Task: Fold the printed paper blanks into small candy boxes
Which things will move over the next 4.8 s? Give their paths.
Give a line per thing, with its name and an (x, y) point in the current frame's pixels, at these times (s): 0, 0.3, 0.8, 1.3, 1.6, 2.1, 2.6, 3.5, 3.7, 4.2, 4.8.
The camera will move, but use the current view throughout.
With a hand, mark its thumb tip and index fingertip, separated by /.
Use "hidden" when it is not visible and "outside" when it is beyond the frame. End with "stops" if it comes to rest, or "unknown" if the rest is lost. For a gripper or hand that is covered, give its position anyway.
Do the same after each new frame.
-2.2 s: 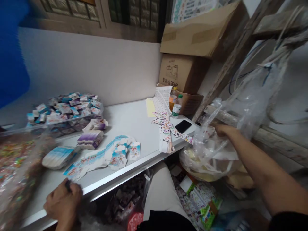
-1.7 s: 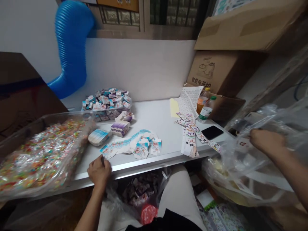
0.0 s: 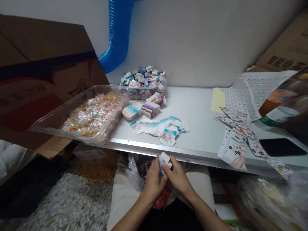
blue and white paper box blank: (165, 162) (159, 165) (158, 157) (158, 152) (160, 157) (158, 158) (157, 158) hidden hidden hidden hidden
blue and white paper box blank: (169, 135) (169, 135) (169, 135) (169, 135) (169, 135) (169, 135) (169, 135) (169, 135) (169, 135) (165, 139) (163, 156)
left hand: (167, 172)/(160, 154) (160, 173)/(155, 158) (157, 165)/(156, 150) (158, 158)/(155, 148) (162, 160)/(159, 150) (161, 161)/(158, 149) (160, 162)/(157, 150) (158, 173)/(155, 165) (160, 169)/(159, 163) (169, 148)/(162, 139) (164, 163)/(159, 148)
right hand: (163, 164)/(161, 161) (161, 159)/(160, 161) (160, 156)/(158, 155) (161, 152)/(158, 149) (162, 155)/(158, 150) (164, 154)/(159, 148) (161, 156)/(157, 153) (166, 162)/(164, 153) (171, 143)/(175, 134) (173, 148)/(171, 150) (164, 151)/(163, 156)

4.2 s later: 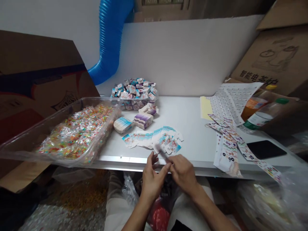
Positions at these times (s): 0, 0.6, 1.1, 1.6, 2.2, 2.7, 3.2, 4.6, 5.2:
blue and white paper box blank: (161, 151) (159, 172) (158, 176) (162, 178) (158, 173) (155, 177) (156, 181) hidden hidden
left hand: (166, 162)/(157, 152) (161, 181)/(154, 163) (158, 182)/(153, 166) (156, 188)/(160, 172) (158, 181)/(157, 169) (157, 184)/(152, 169) (157, 187)/(154, 171) (165, 179)/(161, 161) (159, 189)/(159, 170)
right hand: (170, 161)/(168, 164) (161, 167)/(160, 172) (161, 171)/(161, 176) (163, 175)/(160, 176) (161, 176)/(157, 170) (159, 175)/(155, 168) (163, 187)/(155, 172) (165, 171)/(161, 170) (165, 179)/(164, 184)

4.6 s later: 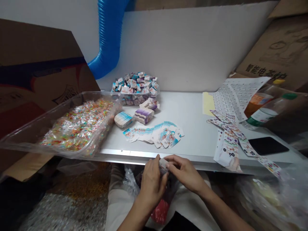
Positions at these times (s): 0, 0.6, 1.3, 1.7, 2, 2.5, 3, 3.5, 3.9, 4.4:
blue and white paper box blank: (164, 166) (163, 171) (161, 173) (162, 169) (156, 168) (155, 172) (155, 175) (154, 175) hidden hidden
blue and white paper box blank: hidden hidden hidden hidden hidden hidden hidden (175, 136) (175, 136) (164, 159)
left hand: (165, 172)/(161, 154) (159, 181)/(159, 163) (155, 185)/(162, 165) (156, 180)/(160, 164) (157, 176)/(155, 164) (157, 178)/(153, 164) (156, 181)/(152, 162) (157, 182)/(154, 163) (165, 186)/(161, 168) (163, 166)/(158, 149)
right hand: (165, 164)/(161, 163) (164, 171)/(164, 176) (162, 176)/(164, 178) (160, 170)/(163, 173) (159, 169)/(156, 171) (158, 170)/(152, 163) (159, 175)/(152, 171) (160, 183)/(154, 171) (164, 149)/(171, 136) (170, 157)/(165, 160)

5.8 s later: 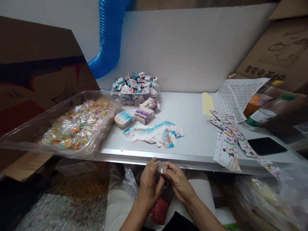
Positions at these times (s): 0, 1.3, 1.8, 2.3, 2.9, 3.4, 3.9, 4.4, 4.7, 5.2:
blue and white paper box blank: (161, 168) (157, 174) hidden hidden hidden hidden hidden hidden hidden hidden
blue and white paper box blank: (168, 140) (168, 140) (168, 140) (170, 149) (165, 170) (163, 166) (157, 168) (156, 170) stops
left hand: (160, 176)/(160, 164) (157, 182)/(155, 166) (161, 183)/(160, 171) (167, 168)/(156, 151) (161, 181)/(164, 161) (158, 177)/(160, 162) (158, 173)/(156, 163) (157, 177)/(152, 162) stops
right hand: (163, 169)/(157, 165) (163, 181)/(155, 167) (159, 146)/(166, 134) (173, 145)/(169, 147) (165, 172)/(165, 174) (164, 166)/(164, 169) (161, 167)/(156, 164) (160, 167)/(155, 161) (162, 178)/(153, 166) (162, 178)/(154, 166)

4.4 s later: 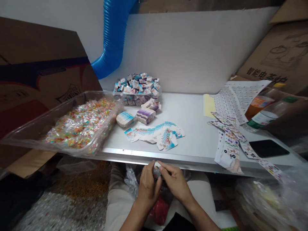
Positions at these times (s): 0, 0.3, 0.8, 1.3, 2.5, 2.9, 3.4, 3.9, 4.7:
blue and white paper box blank: hidden hidden hidden hidden (167, 168) (167, 165) (161, 166) (160, 170) (158, 174)
left hand: (158, 176)/(154, 161) (157, 178)/(154, 160) (158, 178)/(154, 160) (164, 184)/(159, 169) (163, 178)/(167, 162) (162, 178)/(166, 162) (162, 174)/(161, 164) (161, 177)/(160, 163) (159, 180)/(158, 164)
right hand: (161, 167)/(156, 161) (163, 177)/(155, 165) (163, 178)/(156, 165) (160, 149)/(168, 134) (168, 170)/(166, 168) (168, 167)/(171, 170) (165, 166)/(161, 169) (163, 168)/(158, 160) (164, 180)/(157, 165)

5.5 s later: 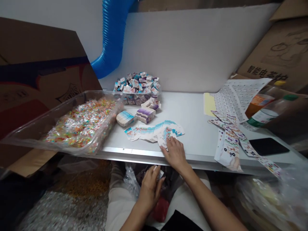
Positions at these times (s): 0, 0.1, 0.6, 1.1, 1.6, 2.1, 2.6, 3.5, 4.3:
blue and white paper box blank: (170, 137) (171, 140) (164, 163) (164, 169) (163, 164) (154, 163) (156, 168) (157, 169) hidden
blue and white paper box blank: hidden hidden (170, 138) (170, 138) (170, 138) (170, 138) (170, 138) (170, 138) (166, 158)
left hand: (161, 179)/(161, 167) (161, 178)/(161, 168) (163, 172)/(156, 154) (156, 181)/(159, 162) (155, 176)/(159, 160) (158, 171)/(154, 160) (158, 175)/(155, 160) (158, 177)/(158, 164) (163, 165)/(160, 149)
right hand: (162, 147)/(166, 139) (166, 147)/(167, 142) (170, 158)/(165, 161) (164, 169)/(164, 170) (165, 165)/(167, 169) (161, 167)/(157, 164) (161, 167)/(156, 159) (163, 156)/(163, 148) (171, 157)/(165, 157)

